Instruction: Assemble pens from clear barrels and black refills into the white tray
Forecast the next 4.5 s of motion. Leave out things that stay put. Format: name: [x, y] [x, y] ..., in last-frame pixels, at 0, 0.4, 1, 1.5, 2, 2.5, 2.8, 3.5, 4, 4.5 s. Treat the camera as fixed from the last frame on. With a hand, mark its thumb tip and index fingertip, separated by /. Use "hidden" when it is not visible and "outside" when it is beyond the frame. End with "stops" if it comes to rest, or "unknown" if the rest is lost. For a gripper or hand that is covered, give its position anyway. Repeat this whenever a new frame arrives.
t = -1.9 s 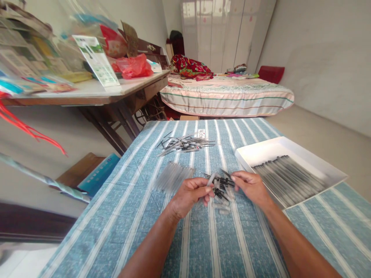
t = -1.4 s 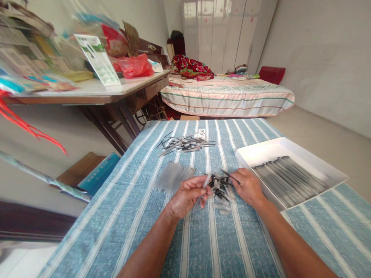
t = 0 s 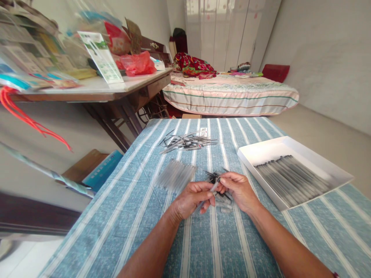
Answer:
clear pen barrel: [207, 198] [206, 198] [206, 203] [206, 204] [207, 204] [207, 202] [209, 202] [212, 198] [212, 199] [197, 183]
left hand: [213, 194]/[220, 190] [213, 193]/[219, 193] [214, 200]/[221, 200] [214, 202]/[220, 203] [215, 202]/[220, 203] [216, 202]/[220, 202] [218, 203]/[220, 200] [218, 200]/[217, 203] [216, 201]/[213, 203] [204, 181]/[199, 188]
right hand: [221, 180]/[220, 180] [221, 181]/[220, 182] [224, 190]/[223, 190] [222, 191]/[221, 193] [222, 187]/[229, 198] [221, 190]/[224, 194] [221, 187]/[226, 194] [224, 182]/[232, 191] [223, 181]/[232, 191] [228, 177]/[232, 182]

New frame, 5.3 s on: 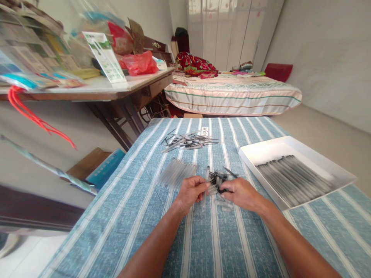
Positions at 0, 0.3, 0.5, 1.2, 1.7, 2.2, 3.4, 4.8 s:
clear pen barrel: [204, 186] [205, 187] [210, 193] [204, 184] [199, 181] [197, 178] [200, 181] hidden
clear pen cap: hidden hidden hidden hidden [218, 201] [222, 184] [216, 185] hidden
left hand: [211, 184]/[207, 191] [212, 187]/[207, 192] [215, 194]/[210, 197] [207, 182]/[203, 186] [202, 178]/[199, 181] [198, 176]/[196, 175] [203, 178]/[201, 182] [212, 184]/[211, 185]
right hand: [223, 196]/[223, 197] [225, 194]/[225, 195] [230, 178]/[230, 178] [226, 188]/[226, 186] [220, 204]/[223, 207] [222, 190]/[224, 186] [218, 189]/[219, 191] [324, 171]/[324, 173]

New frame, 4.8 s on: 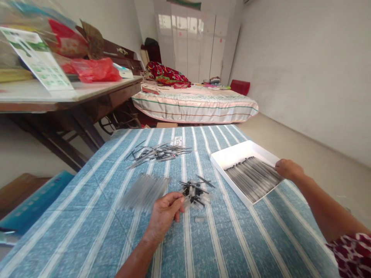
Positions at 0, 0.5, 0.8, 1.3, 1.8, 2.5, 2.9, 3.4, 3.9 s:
clear pen barrel: hidden hidden hidden hidden hidden [178, 199] [183, 200] [184, 203] [181, 209]
black pen refill: [206, 181] [206, 181] [206, 181] [204, 181] [203, 180] [208, 169] [212, 167] [207, 171] [190, 191]
left hand: [185, 199]/[184, 200] [182, 199]/[183, 201] [165, 193]/[165, 189] [162, 198]/[160, 198] [160, 200]/[161, 200] [182, 197]/[181, 199] [186, 200]/[184, 201] [186, 202]/[185, 202] [184, 206]/[187, 204]
right hand: [277, 169]/[277, 171] [280, 167]/[278, 168] [240, 168]/[239, 170] [206, 186]/[205, 188] [205, 182]/[203, 184] [208, 171]/[204, 174] [214, 165]/[209, 168] [209, 169]/[204, 172] [195, 187]/[188, 188]

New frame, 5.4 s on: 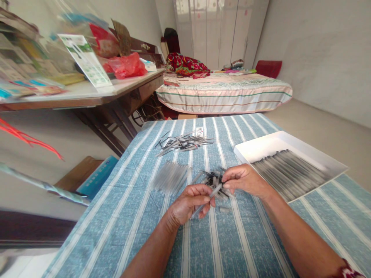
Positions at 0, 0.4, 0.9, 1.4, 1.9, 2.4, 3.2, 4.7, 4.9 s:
clear pen barrel: [206, 201] [207, 202] [206, 203] [207, 204] [207, 203] [207, 202] [210, 198] [197, 185] [199, 188]
left hand: [209, 199]/[212, 197] [210, 200]/[214, 200] [210, 199]/[213, 200] [212, 201]/[214, 200] [211, 199]/[212, 197] [211, 199]/[212, 196] [216, 200]/[214, 196] [201, 183]/[199, 190] [204, 185]/[201, 191]
right hand: [224, 187]/[224, 184] [224, 190]/[224, 189] [223, 191]/[223, 188] [223, 189]/[229, 196] [220, 184]/[228, 193] [220, 185]/[225, 190] [220, 182]/[227, 190] [218, 182]/[222, 186] [218, 187]/[220, 189]

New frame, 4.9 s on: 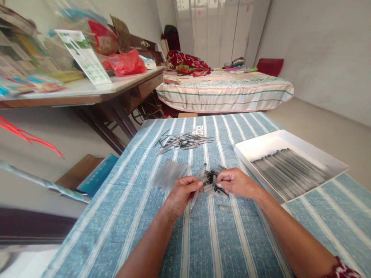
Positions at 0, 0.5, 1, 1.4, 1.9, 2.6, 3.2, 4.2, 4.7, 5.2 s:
clear pen barrel: [198, 186] [201, 188] [200, 185] [198, 184] [188, 179] [191, 180] [192, 180] [239, 153] hidden hidden
clear pen cap: hidden hidden hidden hidden [214, 183] [209, 184] [206, 182] hidden hidden hidden
left hand: [203, 183]/[201, 189] [206, 184]/[202, 192] [202, 182]/[200, 190] [200, 181]/[197, 187] [190, 176]/[188, 176] [193, 178]/[190, 178] [195, 177]/[193, 180] [211, 186]/[209, 184] [212, 188]/[211, 187] [201, 183]/[201, 180]
right hand: [218, 186]/[219, 188] [221, 184]/[222, 186] [215, 198]/[214, 198] [215, 195]/[212, 196] [217, 184]/[215, 181] [210, 189]/[213, 186] [209, 186]/[210, 185] [249, 159]/[246, 161] [316, 162]/[314, 165] [291, 154]/[288, 155]

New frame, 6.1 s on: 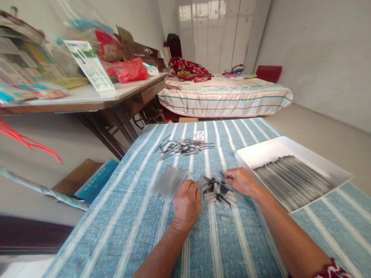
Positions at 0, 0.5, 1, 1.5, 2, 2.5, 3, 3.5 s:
clear pen barrel: [195, 185] [196, 188] [197, 187] [200, 188] [199, 192] [196, 186] [196, 195] [201, 199]
left hand: [198, 190]/[200, 185] [197, 191]/[197, 191] [196, 190]/[196, 192] [204, 190]/[201, 191] [205, 194]/[204, 196] [200, 187]/[198, 185] [199, 190]/[202, 180] [204, 196]/[209, 182]
right hand: [227, 180]/[227, 183] [234, 180]/[234, 181] [232, 183]/[231, 183] [227, 175]/[227, 180] [225, 176]/[225, 182] [227, 170]/[217, 166] [231, 180]/[228, 182] [226, 182]/[224, 186]

